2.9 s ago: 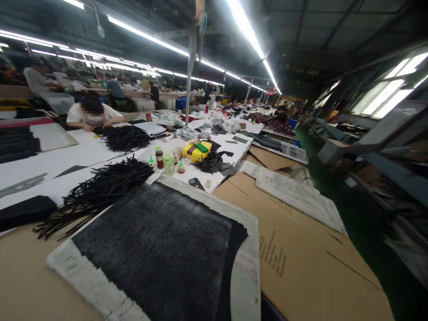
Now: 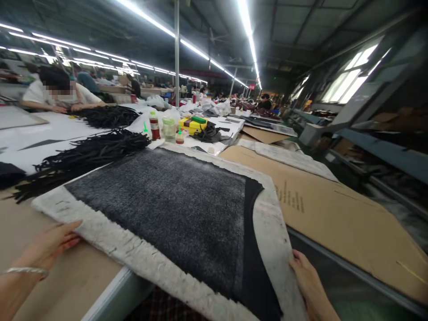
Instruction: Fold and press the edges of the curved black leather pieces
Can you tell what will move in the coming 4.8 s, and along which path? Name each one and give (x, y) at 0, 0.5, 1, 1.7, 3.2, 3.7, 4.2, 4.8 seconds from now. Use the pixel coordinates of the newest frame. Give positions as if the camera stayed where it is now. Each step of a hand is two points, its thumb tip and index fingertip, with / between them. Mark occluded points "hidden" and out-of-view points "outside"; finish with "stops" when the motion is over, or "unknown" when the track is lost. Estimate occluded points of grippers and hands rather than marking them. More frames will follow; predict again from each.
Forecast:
white board with layered black leather pieces: (175, 218) (186, 229) stops
curved black leather piece: (246, 236) (246, 236) (245, 230) (248, 224) hidden (295, 127) (217, 148) outside
left hand: (83, 202)/(77, 218) (179, 287)/(187, 266) outside outside/(256, 308) (263, 294)/(256, 279) (255, 271)/(254, 268) (178, 219)/(185, 213) unknown
right hand: (291, 255)/(287, 251) (270, 284)/(269, 269) (269, 276)/(273, 275) (266, 258)/(258, 251) unknown

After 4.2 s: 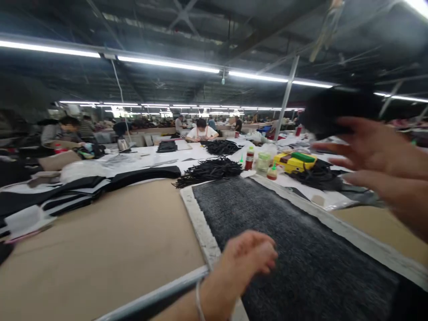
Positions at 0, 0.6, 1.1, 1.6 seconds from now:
curved black leather piece: (363, 217) (129, 196) (89, 208) (97, 254)
left hand: (277, 256)/(280, 257) (76, 195)/(80, 199) outside (0, 301)/outside

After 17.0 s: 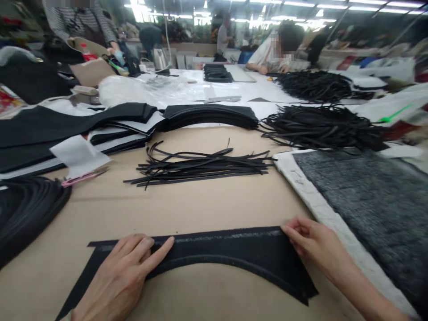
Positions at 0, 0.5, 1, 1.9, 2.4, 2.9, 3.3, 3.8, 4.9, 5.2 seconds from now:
curved black leather piece: (201, 247) (210, 248) (201, 250) (199, 255) (178, 254) (168, 259) (179, 260) (179, 264) (179, 270) (182, 270)
single thin black strip: (194, 235) (197, 235) (198, 236) (199, 240) (180, 239) (169, 245) (182, 245) (182, 247) (182, 251) (184, 252)
left hand: (142, 257)/(172, 240) (148, 258)/(176, 242) (156, 258)/(184, 242) (164, 264)/(177, 244) (78, 268)/(101, 250) (85, 252)/(96, 239) (86, 256)/(96, 250) (80, 262)/(93, 254) (67, 276)/(85, 270) (46, 288)/(70, 274)

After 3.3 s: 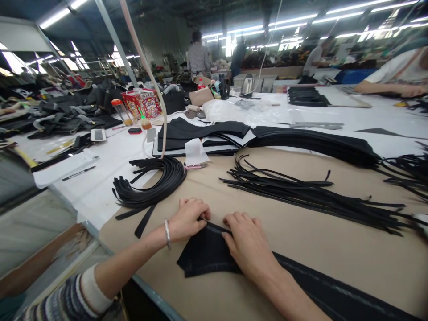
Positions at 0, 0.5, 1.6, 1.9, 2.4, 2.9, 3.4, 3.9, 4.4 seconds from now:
curved black leather piece: (281, 270) (285, 275) (286, 280) (288, 281) (284, 276) (286, 278) (295, 282) (279, 270) (283, 272)
single thin black strip: (284, 258) (288, 260) (290, 264) (291, 266) (288, 263) (290, 266) (301, 269) (280, 259) (283, 260)
left hand: (203, 222)/(209, 221) (200, 223)/(208, 223) (200, 228)/(206, 231) (190, 229)/(198, 228) (197, 235)/(210, 229) (208, 240)/(222, 231) (208, 243)/(226, 237) (209, 242)/(230, 239) (216, 245)/(236, 242)
right hand: (228, 232)/(225, 228) (228, 228)/(222, 228) (227, 242)/(215, 239) (227, 244)/(216, 239) (223, 242)/(218, 239) (223, 240)/(221, 241) (245, 250)/(243, 247) (272, 265)/(266, 258) (304, 281)/(294, 272)

